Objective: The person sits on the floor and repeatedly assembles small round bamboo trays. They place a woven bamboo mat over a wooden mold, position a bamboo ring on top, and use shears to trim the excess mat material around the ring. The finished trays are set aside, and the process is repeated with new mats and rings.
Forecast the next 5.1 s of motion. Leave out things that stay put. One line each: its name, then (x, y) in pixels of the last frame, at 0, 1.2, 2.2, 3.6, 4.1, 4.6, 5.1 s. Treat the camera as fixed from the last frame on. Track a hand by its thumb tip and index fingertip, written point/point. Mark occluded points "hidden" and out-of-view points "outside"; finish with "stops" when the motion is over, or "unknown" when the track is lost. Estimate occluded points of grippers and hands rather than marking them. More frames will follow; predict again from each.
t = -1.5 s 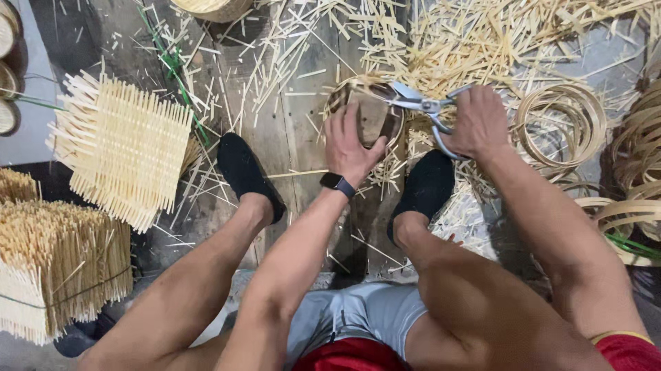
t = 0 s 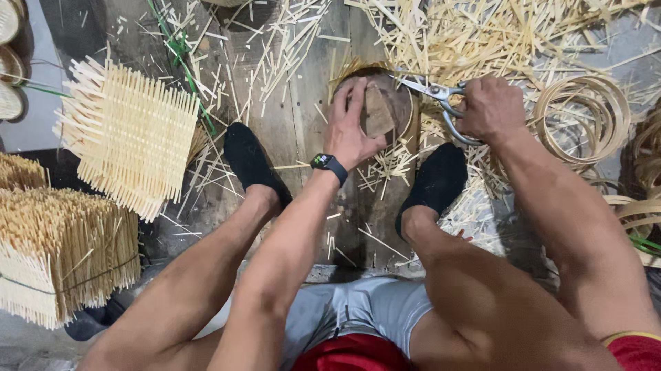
large metal shears: (439, 93) (439, 91) (466, 85) (496, 57) stops
round wooden mold: (376, 107) (378, 109) (379, 116) (396, 129) (393, 127) (397, 122) (403, 114)
round woven bamboo tray: (373, 107) (375, 111) (377, 117) (396, 128) (393, 127) (398, 124) (391, 102)
left hand: (381, 139)/(364, 79) (378, 140)/(374, 79) (368, 140)/(381, 84) (388, 87)/(382, 79) (362, 119)/(353, 113) (379, 149)/(381, 146) (372, 136)/(366, 117)
right hand: (459, 105)/(476, 97) (457, 108)/(481, 96) (459, 116)/(487, 119) (427, 113)/(433, 109) (432, 130)/(434, 134) (426, 142)/(424, 150) (444, 129)/(477, 91)

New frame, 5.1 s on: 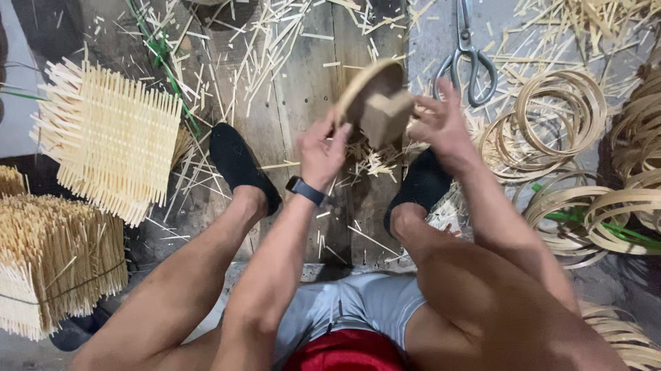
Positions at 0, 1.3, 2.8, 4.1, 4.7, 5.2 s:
round wooden mold: (376, 103) (439, 117) (359, 104) hidden hidden hidden
round woven bamboo tray: (364, 91) (329, 71) outside stops
square woven bamboo mat: (116, 139) (116, 139) (116, 139) (344, 119) (349, 132) (349, 132)
left hand: (346, 126)/(339, 107) (331, 122)/(342, 101) (318, 89)/(320, 90) (308, 122)/(298, 109) (250, 116)/(227, 102) (218, 111)/(193, 98)
right hand: (416, 117)/(448, 79) (465, 125)/(460, 102) (384, 102)/(379, 105) (391, 114)/(395, 100) (523, 149)/(549, 136) (579, 159)/(576, 153)

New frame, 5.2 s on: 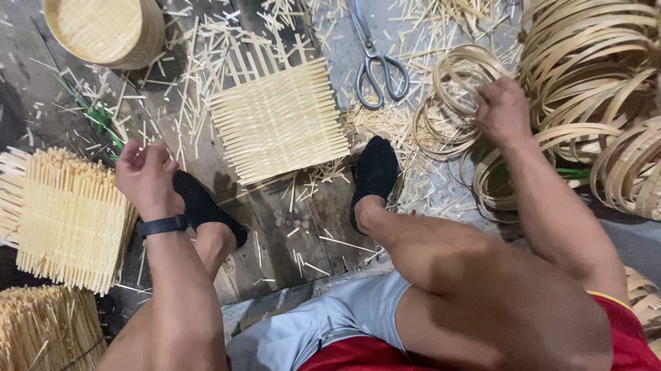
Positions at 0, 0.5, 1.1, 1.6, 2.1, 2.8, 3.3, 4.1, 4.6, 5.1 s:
square woven bamboo mat: (279, 120) (279, 120) (279, 120) (279, 120) (279, 120) (279, 120) (279, 120) (282, 104) (278, 113) (275, 103)
thin bamboo ring: (473, 82) (404, 137) (267, 80) (285, 144) (279, 114) (287, 118) (288, 118) (290, 111) (289, 116) (287, 101)
left hand: (160, 141)/(136, 138) (319, 24)/(353, 47) (185, 95)/(223, 82) (218, 84)/(218, 113) (240, 123)/(233, 115) (248, 129)/(239, 125) (251, 134)/(241, 130) (263, 80)/(263, 75) (266, 72)/(269, 79) (283, 114)/(271, 100)
right hand: (480, 96)/(477, 93) (394, 76)/(388, 63) (332, 31)/(319, 58) (306, 79)/(322, 107) (315, 95)/(318, 88) (322, 97)/(326, 91) (323, 100)/(325, 96) (277, 165)/(263, 127) (276, 67)/(294, 81) (424, 8)/(431, 8)

